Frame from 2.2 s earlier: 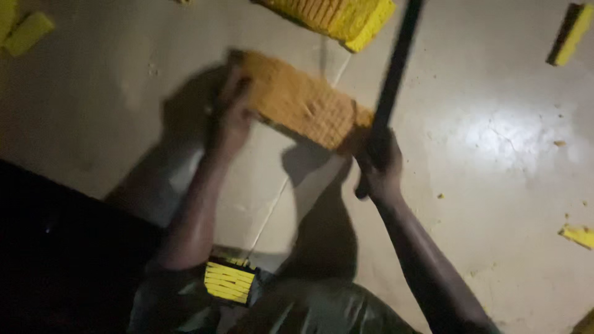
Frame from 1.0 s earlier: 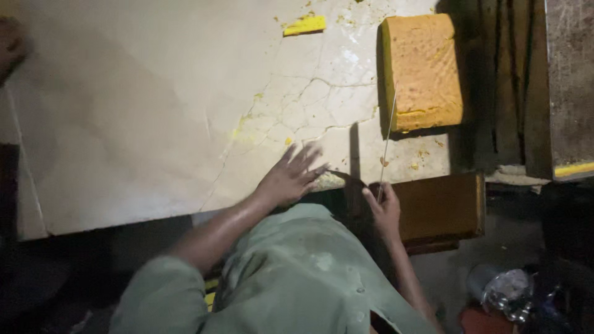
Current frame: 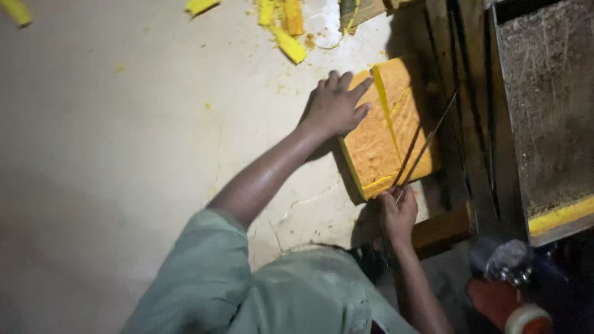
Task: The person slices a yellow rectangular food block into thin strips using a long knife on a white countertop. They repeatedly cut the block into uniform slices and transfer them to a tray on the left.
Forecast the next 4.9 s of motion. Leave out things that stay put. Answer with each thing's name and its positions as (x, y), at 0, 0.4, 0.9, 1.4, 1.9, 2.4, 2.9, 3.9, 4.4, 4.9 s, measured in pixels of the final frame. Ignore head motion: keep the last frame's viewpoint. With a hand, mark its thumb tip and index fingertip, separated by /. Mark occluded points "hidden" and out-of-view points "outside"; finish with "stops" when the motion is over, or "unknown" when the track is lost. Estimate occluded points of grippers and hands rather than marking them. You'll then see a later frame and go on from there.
long knife: (425, 147) (262, 192) (255, 229) (217, 228) (242, 280) (268, 250) (225, 248) (201, 236) (241, 286) (247, 279)
yellow cake loaf with orange crust: (368, 139) (212, 253) (170, 283) (156, 295) (156, 295) (160, 285) stops
yellow cake end piece: hidden hidden hidden hidden (221, 260) (185, 174) hidden hidden hidden hidden
left hand: (368, 105)/(370, 75) (173, 241)/(143, 227) (235, 271)/(204, 227) (218, 264)/(204, 237) (219, 268)/(201, 241) (166, 232)/(166, 216) (189, 259)/(169, 236) (211, 261)/(196, 235) (211, 269)/(198, 240) (214, 267)/(199, 240)
right hand: (385, 192)/(392, 186) (282, 241)/(275, 227) (271, 277)/(276, 259) (242, 287)/(251, 269) outside/(261, 305) (266, 303)/(274, 291) (248, 295)/(248, 279) (227, 296)/(233, 270) outside/(266, 315) outside/(269, 321)

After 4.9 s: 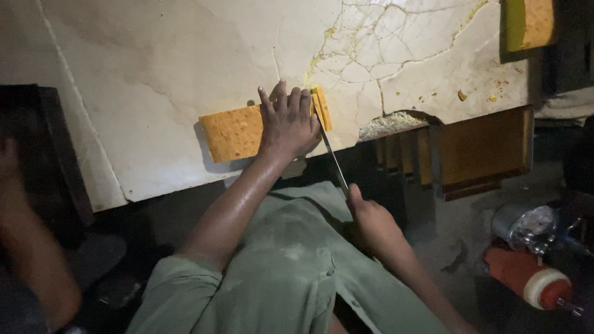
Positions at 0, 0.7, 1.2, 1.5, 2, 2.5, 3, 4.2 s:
long knife: (332, 153) (307, 85) (310, 107) (302, 82) (308, 112) (323, 150) (288, 75) (293, 92)
left hand: (315, 120)/(303, 91) (307, 116)/(295, 81) (307, 115)/(294, 83) (303, 114)/(290, 81) (304, 116)/(291, 82) (300, 117)/(288, 83) (292, 114)/(283, 81) (289, 115)/(275, 82)
right hand: (352, 216)/(352, 195) (314, 164)/(326, 142) (323, 174)/(330, 145) (316, 158)/(325, 137) (326, 177)/(329, 148) (341, 213)/(347, 187) (297, 162)/(316, 127) (306, 170)/(316, 137)

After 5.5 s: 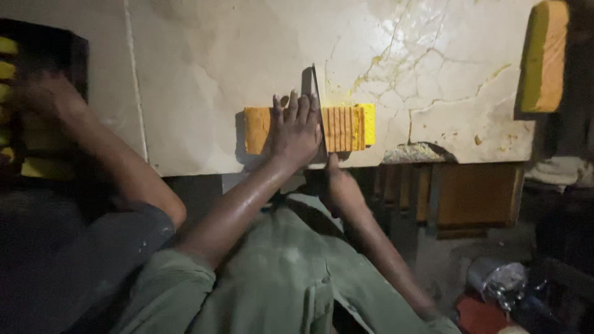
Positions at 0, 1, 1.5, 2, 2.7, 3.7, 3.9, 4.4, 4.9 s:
long knife: (321, 113) (319, 141) (306, 86) (309, 113) (304, 105) (301, 145) (299, 138) (292, 124) (285, 90)
left hand: (318, 125)/(310, 92) (312, 127)/(305, 95) (305, 126)/(300, 93) (307, 121)/(299, 91) (301, 126)/(293, 93) (292, 128)/(286, 95) (293, 128)/(286, 96) (285, 122)/(279, 93) (285, 123)/(280, 93)
right hand: (323, 188)/(334, 163) (319, 205)/(334, 170) (307, 154)/(314, 147) (305, 183)/(322, 150) (302, 175)/(313, 150) (304, 194)/(308, 166) (307, 202)/(311, 172) (299, 196)/(307, 168) (281, 155)/(294, 141)

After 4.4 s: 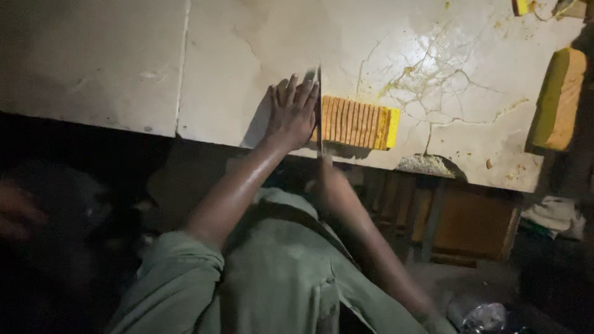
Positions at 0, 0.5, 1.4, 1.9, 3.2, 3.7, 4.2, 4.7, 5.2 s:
long knife: (319, 116) (321, 82) (313, 139) (309, 75) (300, 71) (299, 104) (299, 150) (290, 84) (292, 147)
left hand: (313, 114)/(313, 85) (313, 115)/(314, 85) (308, 117)/(309, 84) (303, 114)/(304, 83) (297, 114)/(295, 80) (294, 116)/(295, 84) (290, 115)/(292, 81) (284, 108)/(279, 79) (285, 116)/(285, 85)
right hand: (313, 186)/(325, 162) (305, 142)/(319, 133) (304, 191)/(314, 160) (299, 151)/(313, 128) (287, 154)/(305, 130) (291, 176)/(309, 150) (289, 203)/(300, 182) (274, 153)/(294, 130) (285, 201)/(297, 193)

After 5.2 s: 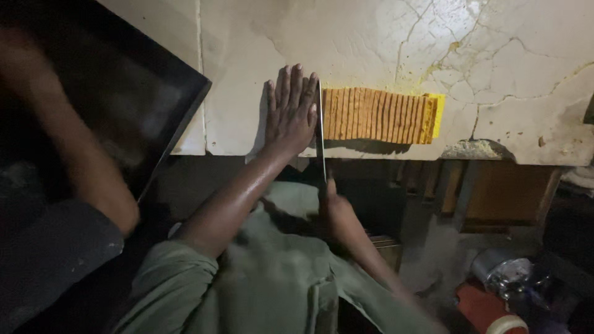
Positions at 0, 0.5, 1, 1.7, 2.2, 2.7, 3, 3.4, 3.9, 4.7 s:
long knife: (321, 139) (415, 94) (447, 61) outside outside (416, 52) (486, 116) (552, 141) (543, 208) (529, 125)
yellow cake loaf with orange crust: (373, 115) (370, 113) (370, 113) (305, 9) outside stops
second yellow cake loaf with orange crust: outside outside outside outside outside outside outside outside (589, 67) (434, 42)
thin yellow cake end scrap: hidden (294, 83) outside outside outside hidden hidden hidden hidden hidden
left hand: (314, 111)/(312, 76) (297, 125)/(298, 88) (403, 80)/(423, 23) (273, 48)/(259, 3) (280, 46)/(258, 4) (287, 66)/(265, 38) (417, 148)/(410, 115) (546, 72)/(567, 43) outside (462, 62)/outside
right hand: (320, 198)/(330, 187) (370, 171)/(387, 153) (422, 127)/(435, 114) (372, 43)/(381, 30) outside (585, 28)/(587, 19) (494, 167)/(495, 159) (535, 184)/(541, 183) (512, 227)/(513, 228) (517, 175)/(524, 166)

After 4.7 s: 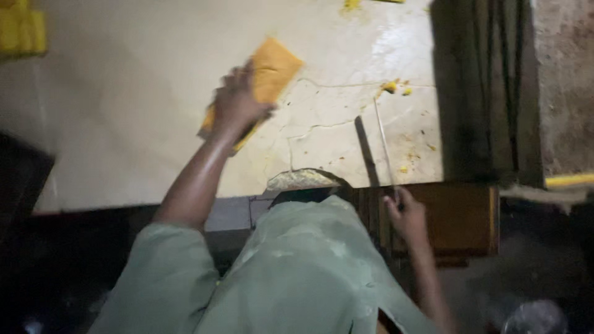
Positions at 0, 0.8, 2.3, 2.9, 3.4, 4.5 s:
long knife: (386, 148) (237, 92) (253, 154) (228, 162) (341, 69) (267, 167)
second yellow cake loaf with orange crust: (252, 95) (205, 113) (207, 112) (143, 22) (163, 70) (207, 168)
long yellow cake trimming: hidden hidden (246, 109) (275, 117) (275, 117) hidden
left hand: (273, 107)/(248, 59) (226, 165)/(205, 135) (233, 167)/(225, 138) (174, 79)/(159, 46) (195, 87)/(180, 30) (259, 167)/(253, 138)
right hand: (387, 199)/(397, 189) (249, 152)/(254, 131) (264, 195)/(269, 178) (277, 170)/(275, 156) (327, 118)/(336, 112) (274, 227)/(282, 206)

